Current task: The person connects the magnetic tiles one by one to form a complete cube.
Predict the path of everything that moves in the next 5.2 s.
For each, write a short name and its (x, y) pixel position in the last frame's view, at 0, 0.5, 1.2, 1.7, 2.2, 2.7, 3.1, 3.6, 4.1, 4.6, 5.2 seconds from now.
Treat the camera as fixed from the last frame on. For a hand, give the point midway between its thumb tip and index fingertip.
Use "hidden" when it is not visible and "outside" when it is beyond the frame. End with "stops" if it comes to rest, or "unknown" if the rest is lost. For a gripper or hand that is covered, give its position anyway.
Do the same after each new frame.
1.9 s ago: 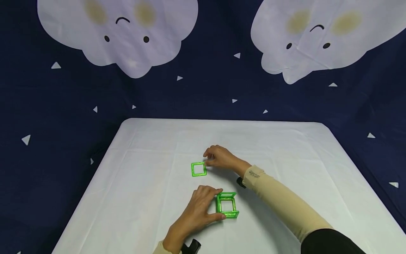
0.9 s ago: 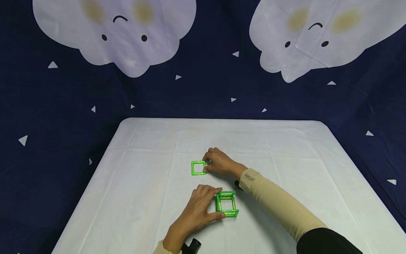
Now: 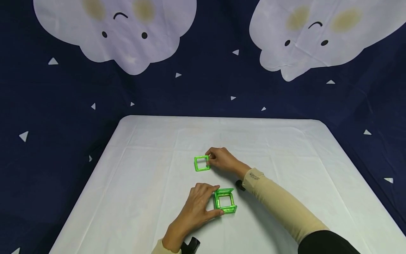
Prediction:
green square magnetic tile: (202, 163) (209, 161) (241, 177) (242, 192) (238, 195) stops
right hand: (206, 160) (216, 161) (246, 183) (247, 200) (243, 203) (242, 203) (241, 202) (239, 195) (235, 196) stops

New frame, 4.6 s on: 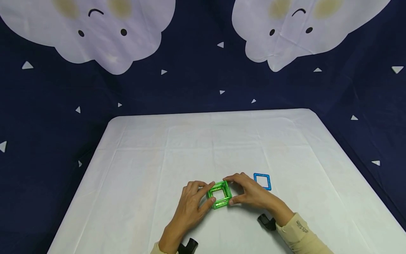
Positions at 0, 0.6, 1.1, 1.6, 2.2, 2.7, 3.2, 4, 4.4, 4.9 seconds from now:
blue square magnetic tile: (263, 181) (263, 181) (263, 181) (263, 181) (263, 181) (263, 181) (263, 180) (244, 172) (235, 177) (228, 181)
right hand: (227, 192) (226, 193) (227, 193) (229, 192) (268, 182) (269, 182) (268, 182) (250, 176) (240, 180) (234, 184)

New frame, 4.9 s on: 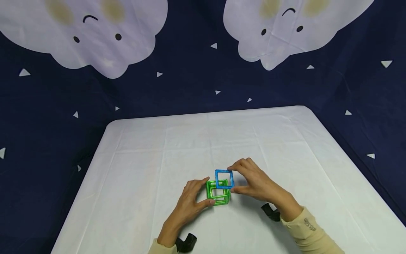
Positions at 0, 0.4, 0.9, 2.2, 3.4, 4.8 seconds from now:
blue square magnetic tile: (225, 179) (221, 183) (218, 185) stops
right hand: (230, 182) (227, 185) (224, 187) (226, 189) stops

